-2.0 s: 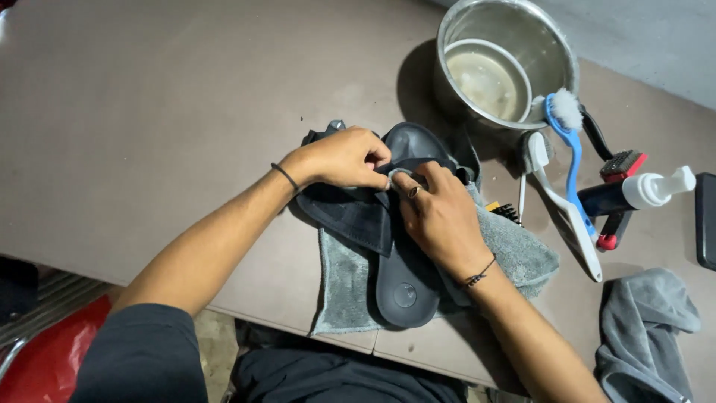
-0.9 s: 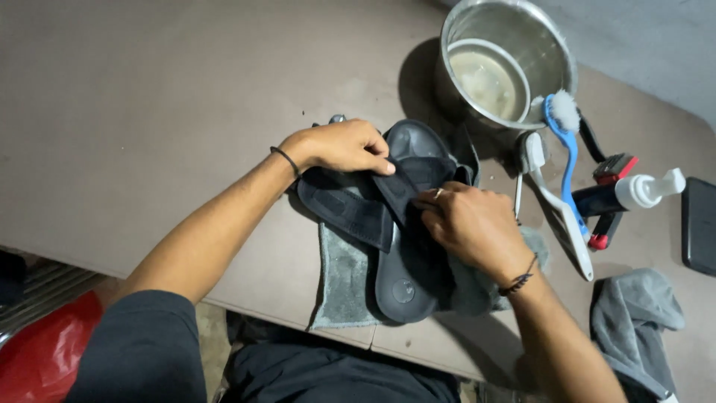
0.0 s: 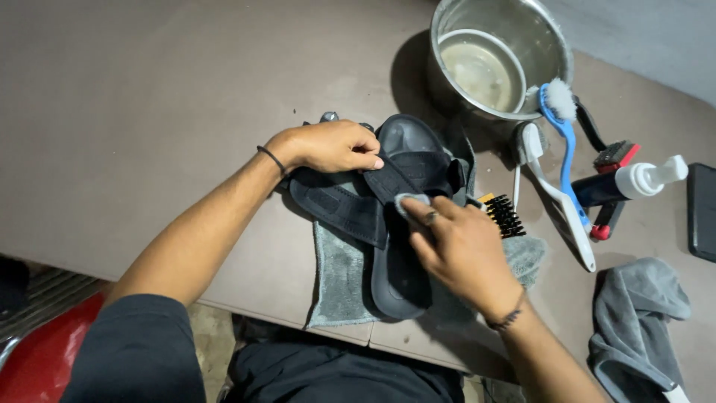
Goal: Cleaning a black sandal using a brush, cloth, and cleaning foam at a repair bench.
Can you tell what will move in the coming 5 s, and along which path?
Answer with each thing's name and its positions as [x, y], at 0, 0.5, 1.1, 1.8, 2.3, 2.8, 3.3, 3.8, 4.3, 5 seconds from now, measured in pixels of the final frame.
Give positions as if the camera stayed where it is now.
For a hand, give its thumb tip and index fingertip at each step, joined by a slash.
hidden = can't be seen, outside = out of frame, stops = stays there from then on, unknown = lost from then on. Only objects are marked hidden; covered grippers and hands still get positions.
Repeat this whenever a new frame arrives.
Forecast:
grey-green microfiber cloth: [498, 263] [495, 274] [507, 274] [503, 280] [492, 276] [491, 281] [492, 287] [500, 256] [502, 266] [498, 271]
right hand: [412, 237]/[403, 210] [441, 258]/[431, 229] [426, 240]/[425, 208] [453, 220]/[465, 227] [439, 241]/[431, 205] [426, 238]/[425, 200] [463, 234]/[465, 225] [417, 241]/[413, 203] [404, 223]/[434, 228] [429, 216]/[453, 225]

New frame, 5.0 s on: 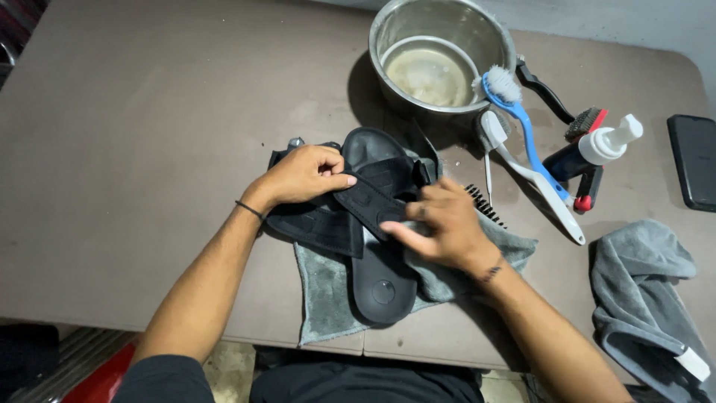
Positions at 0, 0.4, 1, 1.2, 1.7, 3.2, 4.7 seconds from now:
grey-green microfiber cloth: [465, 263] [473, 252] [469, 263] [474, 250] [472, 265] [464, 280] [479, 244]
left hand: [348, 185]/[328, 187] [349, 183]/[329, 185] [350, 183]/[329, 185] [350, 182]/[328, 186] [349, 182]/[328, 186] [349, 177]/[330, 184] [359, 188]/[372, 173]
right hand: [390, 221]/[416, 226] [367, 247]/[385, 245] [407, 230]/[401, 214] [380, 240]/[366, 226] [418, 241]/[403, 223] [414, 260]/[412, 247] [483, 195]/[478, 186]

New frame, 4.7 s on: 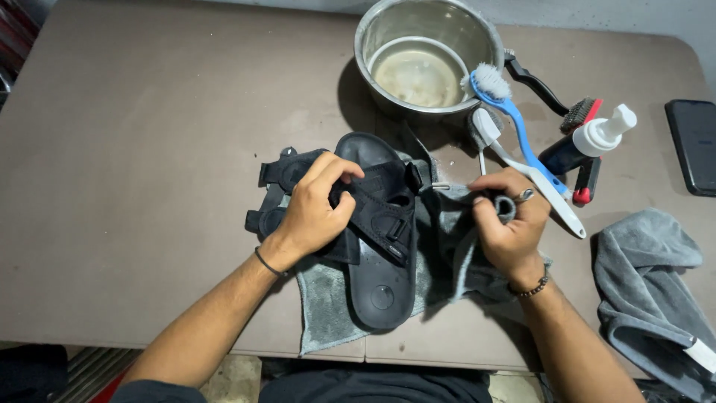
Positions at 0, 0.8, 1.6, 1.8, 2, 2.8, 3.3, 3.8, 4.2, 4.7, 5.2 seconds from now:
grey-green microfiber cloth: [474, 244] [490, 269] [496, 271] [481, 273] [492, 287] [489, 289] [488, 287] [486, 286] [490, 288] [487, 286] [483, 284]
left hand: [351, 193]/[362, 178] [400, 251]/[399, 217] [388, 249]/[392, 219] [390, 250]/[399, 216] [394, 247]/[399, 217] [399, 239]/[402, 214] [403, 244]/[403, 209] [403, 244]/[403, 212] [393, 237]/[403, 211] [391, 226]/[396, 216] [384, 218]/[384, 219]
right hand: [476, 195]/[470, 185] [458, 226]/[443, 219] [511, 181]/[513, 178] [476, 187]/[466, 187] [409, 255]/[417, 229] [412, 234]/[401, 223] [413, 230]/[400, 224] [404, 234]/[403, 231] [410, 229]/[407, 221] [409, 232]/[403, 218] [412, 227]/[410, 206]

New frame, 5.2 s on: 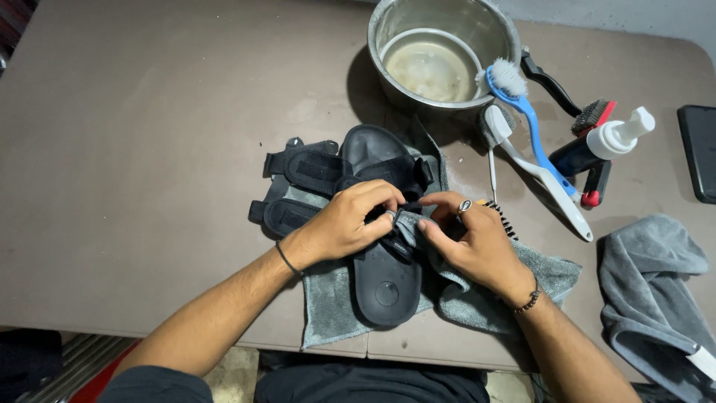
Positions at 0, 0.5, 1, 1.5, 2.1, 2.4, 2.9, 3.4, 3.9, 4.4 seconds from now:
grey-green microfiber cloth: [492, 284] [491, 284] [489, 284] [488, 283] [491, 287] [491, 287] [490, 284] [486, 267] [487, 263] [498, 267]
left hand: [393, 214]/[393, 215] [382, 209]/[379, 215] [395, 225]/[399, 224] [403, 237]/[405, 219] [396, 235]/[389, 216] [386, 223]/[385, 209] [384, 223]/[385, 212] [386, 225]/[386, 218] [386, 214]/[387, 208] [308, 138]/[294, 149]
right hand: [422, 224]/[420, 203] [423, 236]/[428, 228] [410, 233]/[404, 214] [435, 216]/[428, 205] [410, 240]/[400, 213] [407, 241]/[408, 221] [420, 228]/[414, 213] [426, 179]/[430, 158] [426, 176]/[442, 175] [532, 225]/[518, 215]

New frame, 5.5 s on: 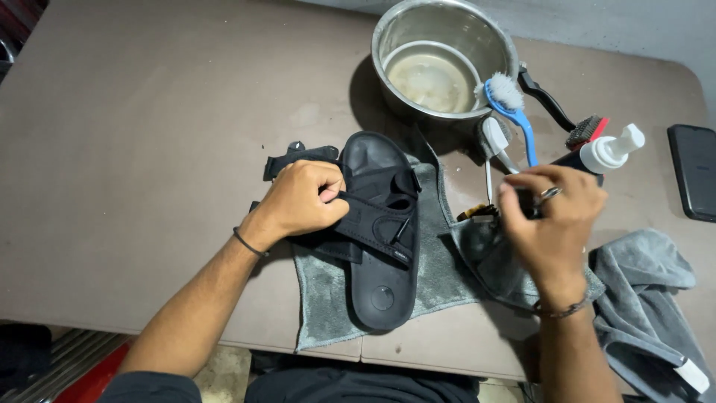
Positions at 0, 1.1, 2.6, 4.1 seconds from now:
grey-green microfiber cloth: [515, 257] [534, 241] stops
left hand: [331, 203]/[313, 198] [316, 184]/[285, 192] [364, 171]/[360, 167] [391, 174]/[393, 168]
right hand: [503, 186]/[509, 184] [392, 259]/[401, 214] [412, 230]/[410, 203] [381, 314]/[366, 248]

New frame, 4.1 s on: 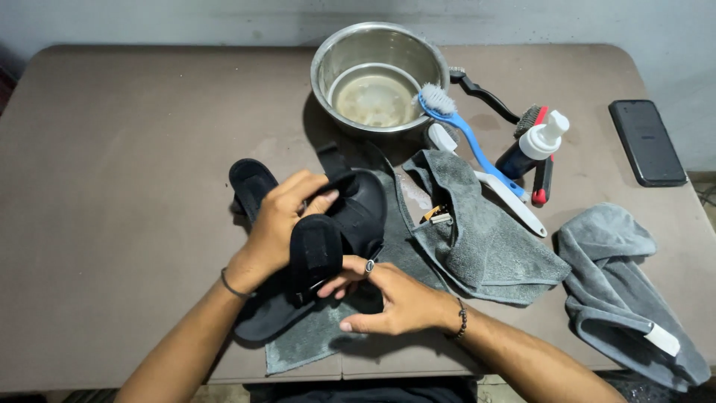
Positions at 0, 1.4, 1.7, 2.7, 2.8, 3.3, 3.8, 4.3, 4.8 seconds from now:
black strap sandal: [315, 253] [306, 256] [309, 255] [306, 254] [305, 256] [298, 257] [300, 258] [307, 255] [312, 255]
left hand: [332, 196]/[335, 189] [330, 206]/[340, 193] [339, 216]/[350, 204] [321, 246]/[316, 246] [318, 247]/[311, 247] [322, 224]/[293, 232] [340, 226]/[298, 215] [318, 227]/[301, 220] [321, 233]/[306, 218]
right hand: [339, 330]/[320, 269] [353, 201]/[339, 196] [369, 180]/[363, 161] [418, 159]/[482, 110] [416, 163]/[481, 113] [389, 220]/[391, 187] [397, 230]/[386, 219] [405, 330]/[399, 325] [421, 312]/[389, 314]

